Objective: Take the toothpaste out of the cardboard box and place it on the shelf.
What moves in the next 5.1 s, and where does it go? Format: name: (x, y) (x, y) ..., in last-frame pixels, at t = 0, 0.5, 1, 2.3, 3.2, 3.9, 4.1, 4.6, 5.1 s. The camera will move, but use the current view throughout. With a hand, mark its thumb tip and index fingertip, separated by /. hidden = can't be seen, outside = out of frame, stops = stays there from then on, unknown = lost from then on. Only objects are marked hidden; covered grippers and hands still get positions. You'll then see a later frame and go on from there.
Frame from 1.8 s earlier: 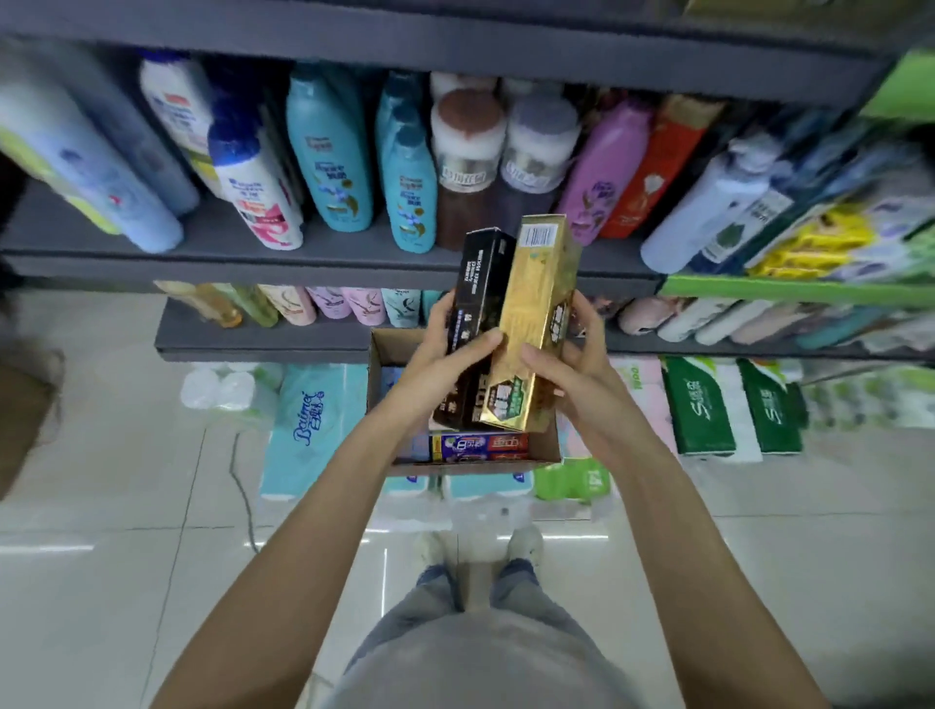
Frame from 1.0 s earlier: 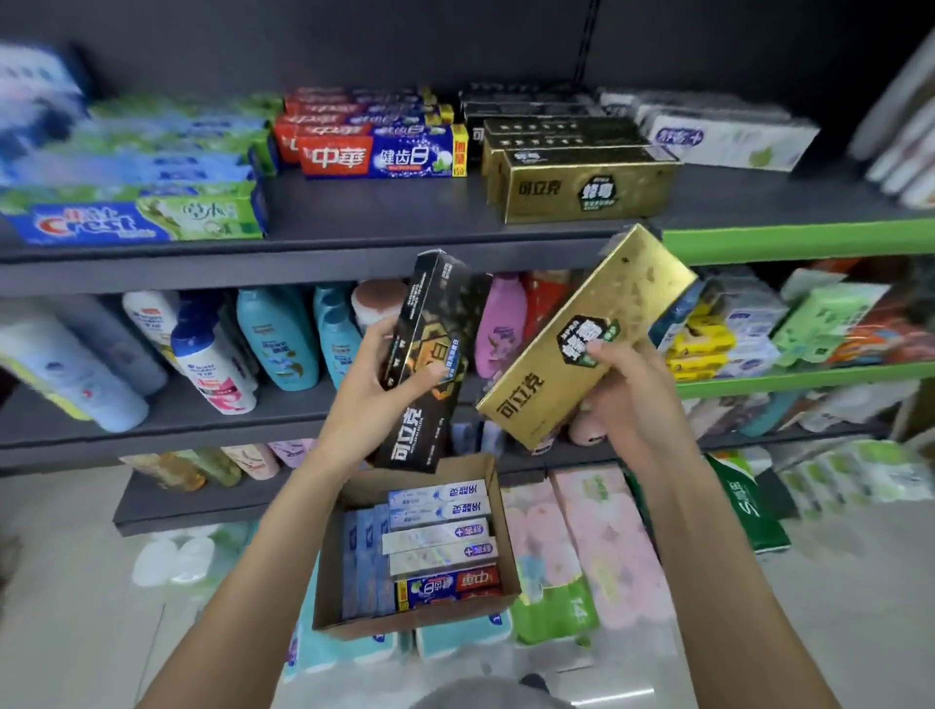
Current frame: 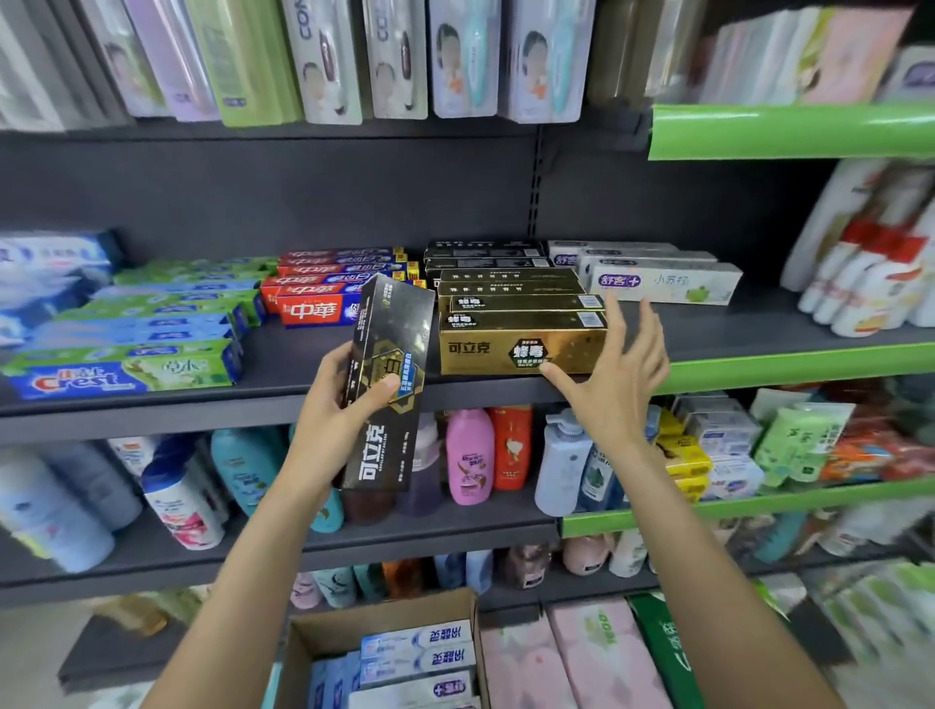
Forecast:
black toothpaste box: (387, 383) (409, 358) (482, 270) (485, 217) hidden hidden hidden hidden hidden
white toothpaste box with purple logo: outside outside outside outside outside outside (398, 690) (380, 637) (394, 627)
white toothpaste box with purple logo: (413, 693) (413, 693) (413, 693) (413, 693) (413, 693) (412, 689) (386, 666) (360, 623) (282, 603)
left hand: (396, 378)/(372, 340) (420, 346)/(400, 310) (460, 282)/(488, 219) (476, 335)/(477, 296) (345, 708)/(341, 659) outside/(365, 675) outside/(333, 685) (344, 668)/(328, 626) (239, 634)/(262, 604)
right hand: (541, 363)/(608, 295) (515, 329)/(531, 271) (490, 284)/(479, 224) (470, 242)/(475, 215) outside/(401, 664) (432, 699)/(435, 702) (394, 703)/(421, 699) (352, 638)/(394, 588) (359, 619)/(387, 591)

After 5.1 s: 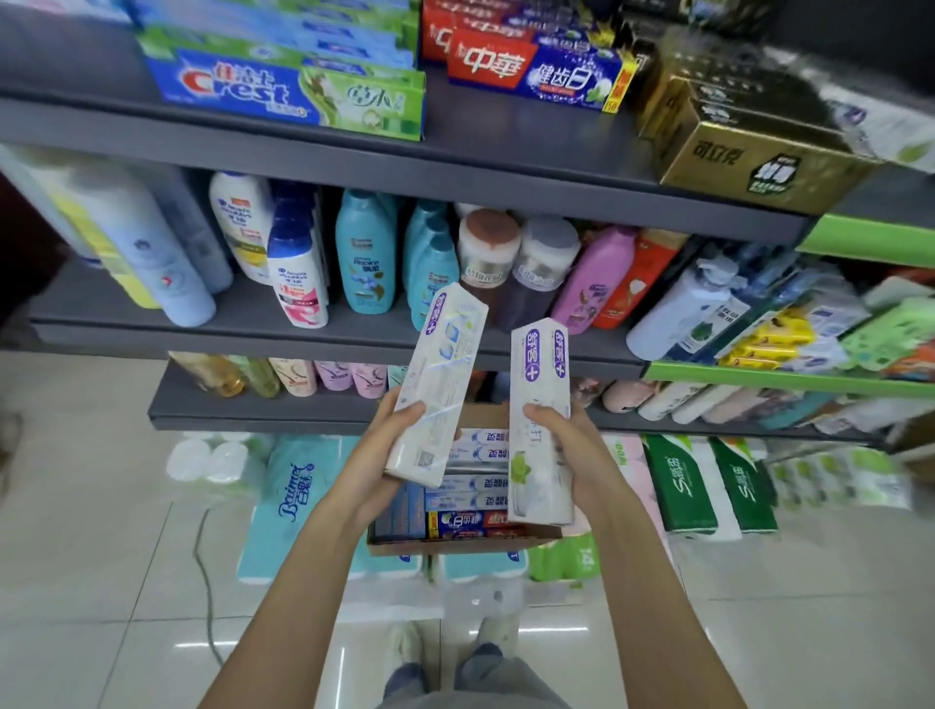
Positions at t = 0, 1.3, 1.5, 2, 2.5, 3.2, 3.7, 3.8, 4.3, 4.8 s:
white toothpaste box with purple logo: (541, 421) outside outside (905, 118) stops
white toothpaste box with purple logo: (437, 384) outside outside outside (932, 144) outside stops
blue and white toothpaste box: (475, 435) (475, 435) (475, 435) (475, 435) (475, 435) (475, 435) (475, 435) (475, 435) (479, 449) (461, 456)
blue and white toothpaste box: (475, 453) (475, 453) (475, 453) (475, 453) (475, 453) (475, 453) (475, 453) (475, 453) (476, 473) (434, 465)
left hand: (425, 403)/(431, 382) outside outside outside (914, 154)/(848, 128) (545, 404)/(545, 399) (384, 459)/(369, 437) (381, 460)/(376, 435) (376, 458)/(374, 434) (471, 476)/(444, 442)
right hand: (520, 409)/(533, 392) (927, 143)/(927, 101) outside outside (894, 166)/(902, 109) (635, 436)/(617, 395) (482, 467)/(475, 436) (476, 465)/(464, 428) (470, 471)/(465, 435) (443, 435)/(457, 433)

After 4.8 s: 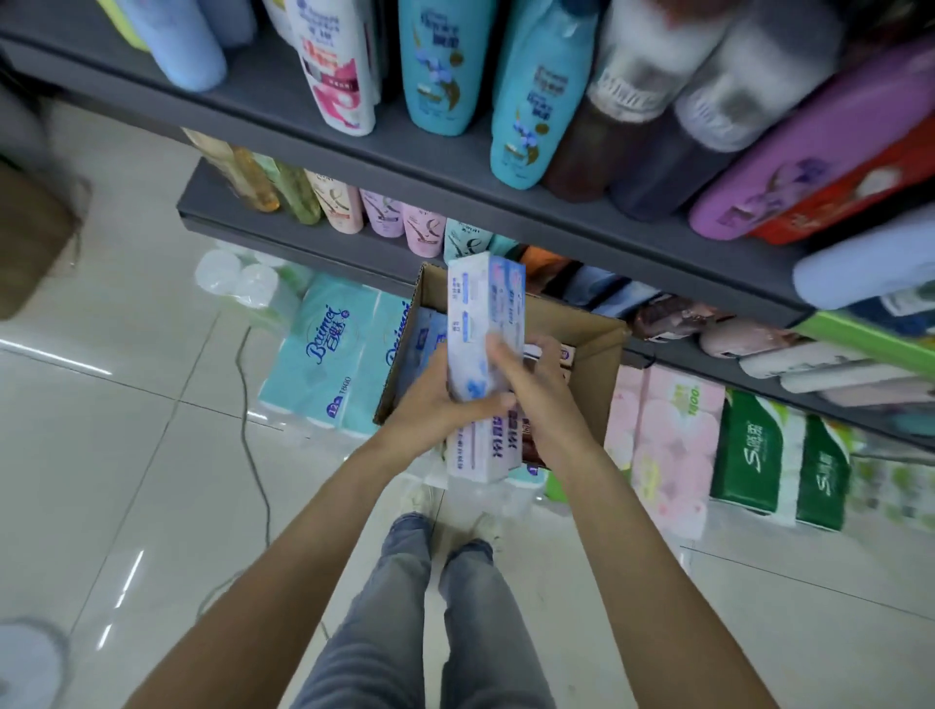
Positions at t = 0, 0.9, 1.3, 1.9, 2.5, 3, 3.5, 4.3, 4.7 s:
blue and white toothpaste box: (504, 365) (557, 420) (588, 456) outside hidden hidden hidden hidden hidden
blue and white toothpaste box: (467, 365) (498, 368) (520, 376) (443, 164) hidden hidden hidden outside hidden
left hand: (509, 401)/(487, 345) (550, 446)/(558, 386) (559, 478)/(583, 399) (596, 166)/outside unknown
right hand: (487, 337)/(508, 337) (664, 340)/(745, 239) (682, 419)/(705, 324) outside unknown

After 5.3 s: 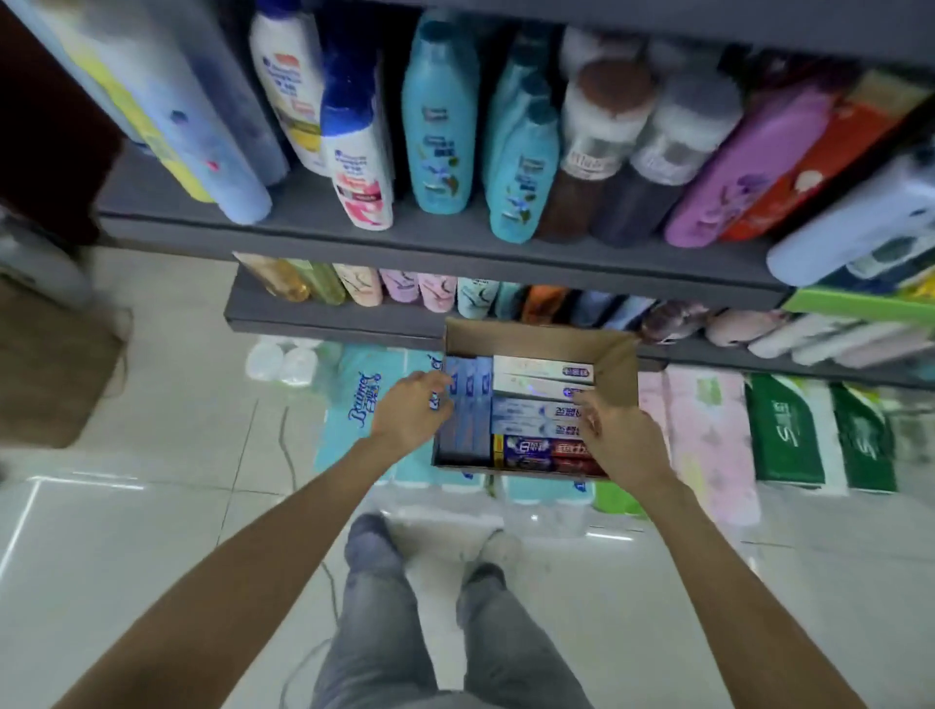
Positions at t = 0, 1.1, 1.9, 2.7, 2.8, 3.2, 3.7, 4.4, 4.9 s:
white toothpaste box with purple logo: (544, 370) (544, 370) (542, 363) (592, 387) (601, 385) (599, 343) (489, 357) (327, 122) (877, 183)
white toothpaste box with purple logo: (541, 389) (541, 389) (525, 383) (535, 384) (543, 376) (542, 355) (438, 337) (155, 175) (534, 169)
left hand: (448, 405)/(449, 391) (451, 395)/(441, 381) (508, 406)/(481, 351) (571, 403)/(571, 379) (587, 392)/(561, 365) (624, 411)/(607, 380) (479, 398)/(489, 368) (137, 190)/(153, 122) (607, 228)/(601, 116)
right hand: (585, 412)/(576, 392) (520, 402)/(498, 386) (530, 373)/(534, 344) (584, 377)/(595, 339) (586, 374)/(606, 337) (642, 299)/(632, 285) (535, 341)/(480, 265) (332, 197)/(346, 78) outside/(932, 100)

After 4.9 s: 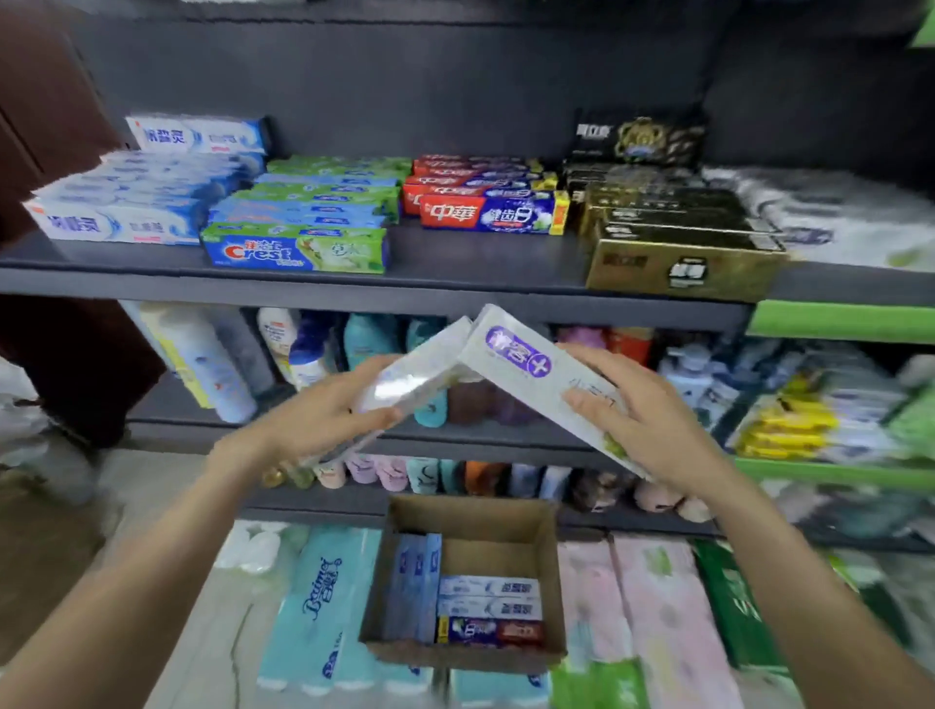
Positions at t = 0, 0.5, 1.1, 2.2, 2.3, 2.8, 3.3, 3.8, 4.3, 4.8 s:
white toothpaste box with purple logo: (555, 387) outside (915, 239) hidden hidden hidden outside hidden hidden hidden
white toothpaste box with purple logo: (402, 383) (674, 357) (836, 283) (929, 271) outside (900, 250) (848, 269) (848, 269) hidden hidden
left hand: (409, 415)/(416, 359) (741, 385)/(709, 337) outside/(913, 241) outside outside (908, 247)/(909, 216) outside/(932, 256) (499, 542)/(481, 543) (395, 567)/(384, 555) (389, 576)/(387, 564)
right hand: (561, 391)/(550, 352) outside (909, 249)/(897, 228) outside outside outside outside (636, 548)/(602, 538) (488, 604)/(471, 573) (497, 623)/(466, 578)

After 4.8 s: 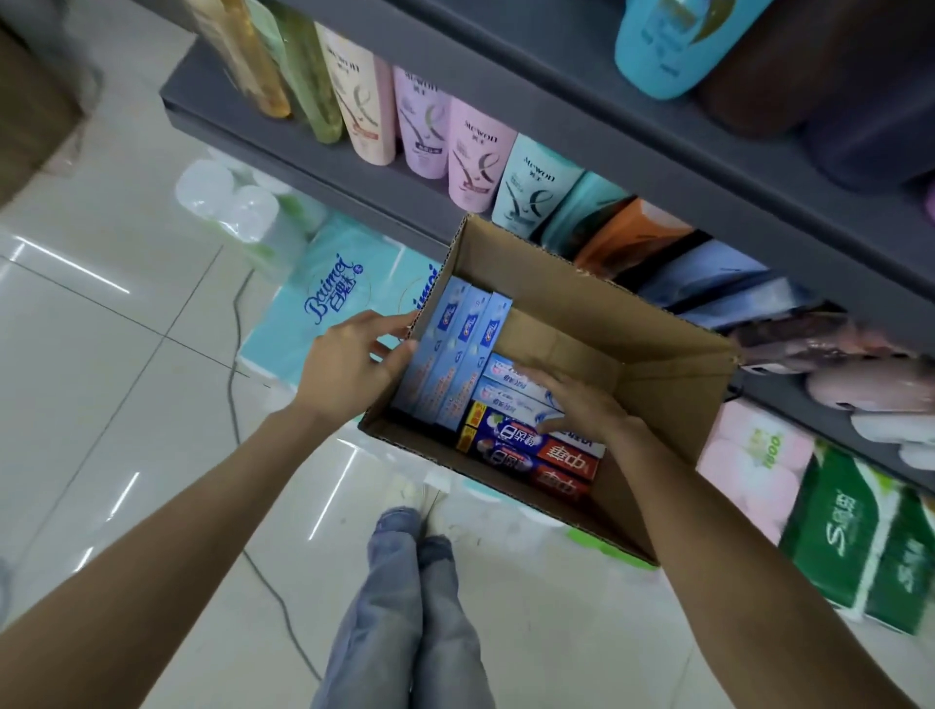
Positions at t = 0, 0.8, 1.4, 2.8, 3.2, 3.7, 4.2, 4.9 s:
blue and white toothpaste box: (529, 384) (602, 390) (709, 511) hidden hidden hidden hidden hidden
blue and white toothpaste box: (526, 409) (567, 415) (566, 554) hidden hidden hidden hidden hidden
left hand: (415, 341)/(417, 318) (445, 352)/(413, 294) outside/(691, 414) unknown
right hand: (535, 430)/(515, 364) (558, 421)/(578, 332) (922, 651)/outside unknown

